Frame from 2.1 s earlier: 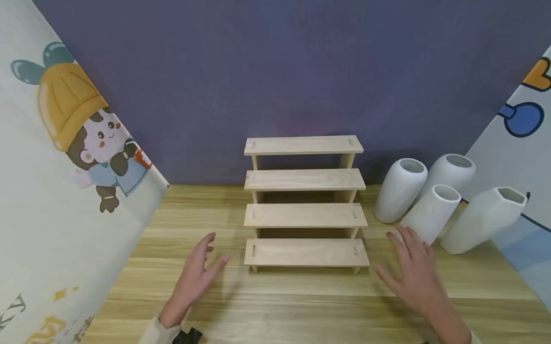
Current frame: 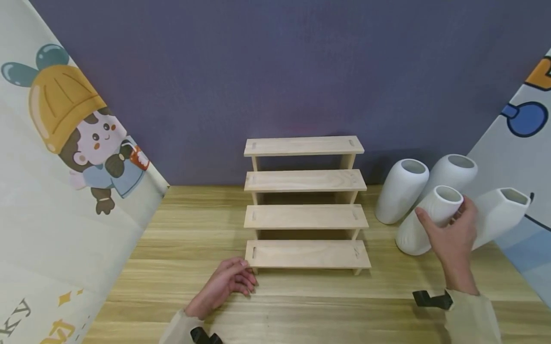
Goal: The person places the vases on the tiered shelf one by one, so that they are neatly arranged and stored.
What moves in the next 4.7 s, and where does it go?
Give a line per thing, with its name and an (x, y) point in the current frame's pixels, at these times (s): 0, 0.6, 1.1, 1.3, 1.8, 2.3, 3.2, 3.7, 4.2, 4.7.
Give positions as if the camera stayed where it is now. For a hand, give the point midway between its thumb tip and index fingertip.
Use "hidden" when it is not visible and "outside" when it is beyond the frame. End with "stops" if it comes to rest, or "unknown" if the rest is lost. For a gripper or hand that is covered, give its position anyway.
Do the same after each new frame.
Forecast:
white textured tapered vase: (429, 220) (428, 220) (428, 220) (428, 220) (428, 220) (428, 220) (430, 219) (426, 221) (405, 226) (386, 226)
right hand: (446, 202) (439, 202) (439, 202) (438, 202) (437, 202) (438, 202) (442, 201) (433, 205) (411, 209) (389, 211)

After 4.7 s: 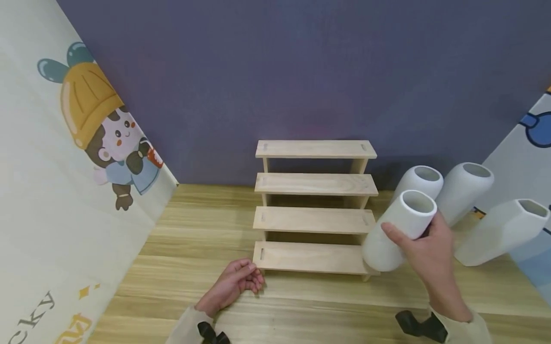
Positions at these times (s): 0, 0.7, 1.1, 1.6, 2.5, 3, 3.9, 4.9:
white textured tapered vase: (399, 230) (377, 228) (364, 227) (352, 226) (319, 226) (303, 227) (283, 229) (276, 230)
right hand: (401, 216) (378, 212) (364, 211) (351, 210) (318, 210) (300, 212) (279, 215) (271, 217)

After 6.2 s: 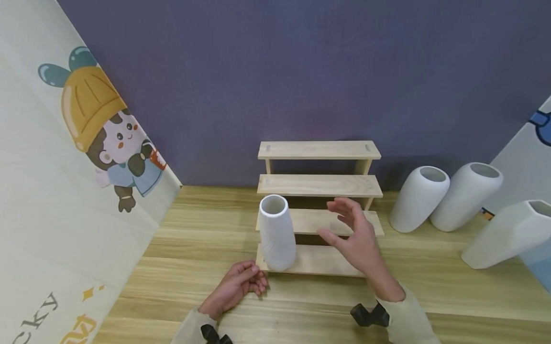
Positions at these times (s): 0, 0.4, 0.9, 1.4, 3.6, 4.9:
right hand: (331, 216) (353, 213) (388, 208) (429, 205) outside (532, 224)

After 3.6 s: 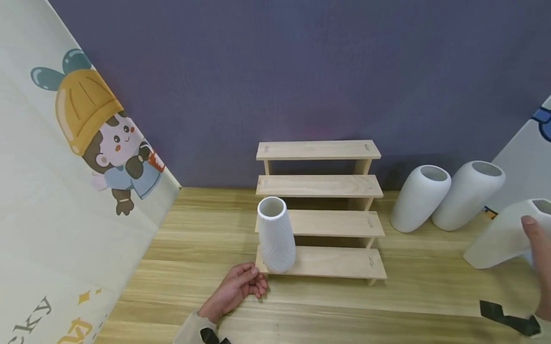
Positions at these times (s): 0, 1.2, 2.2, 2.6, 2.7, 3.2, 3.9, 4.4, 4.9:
white faceted vase: (511, 234) (510, 233) (510, 233) (511, 234) (511, 233) (513, 231) (514, 226) (507, 223) (493, 219)
right hand: outside (536, 223) (536, 225) (538, 225) (539, 225) (540, 223) (538, 219) (530, 218) (505, 209)

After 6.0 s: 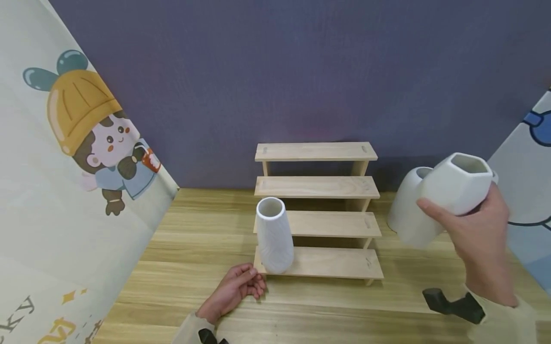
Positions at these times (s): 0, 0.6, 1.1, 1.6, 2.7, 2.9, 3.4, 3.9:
white faceted vase: (445, 199) (408, 200) (372, 202) (348, 187) (306, 191) (302, 191) (294, 192) (294, 192)
right hand: (446, 189) (406, 190) (368, 191) (344, 174) (303, 179) (298, 180) (290, 182) (290, 182)

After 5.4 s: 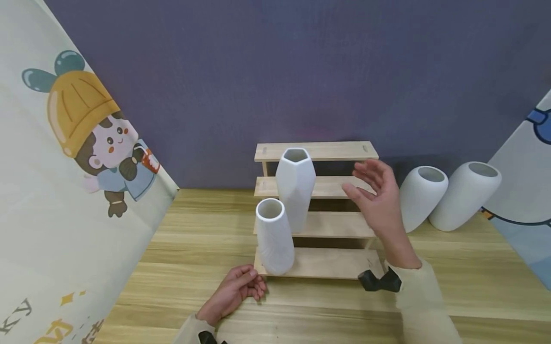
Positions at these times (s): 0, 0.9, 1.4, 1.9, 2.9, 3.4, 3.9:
right hand: (360, 171) (432, 171) (448, 176) (442, 184) (428, 191) stops

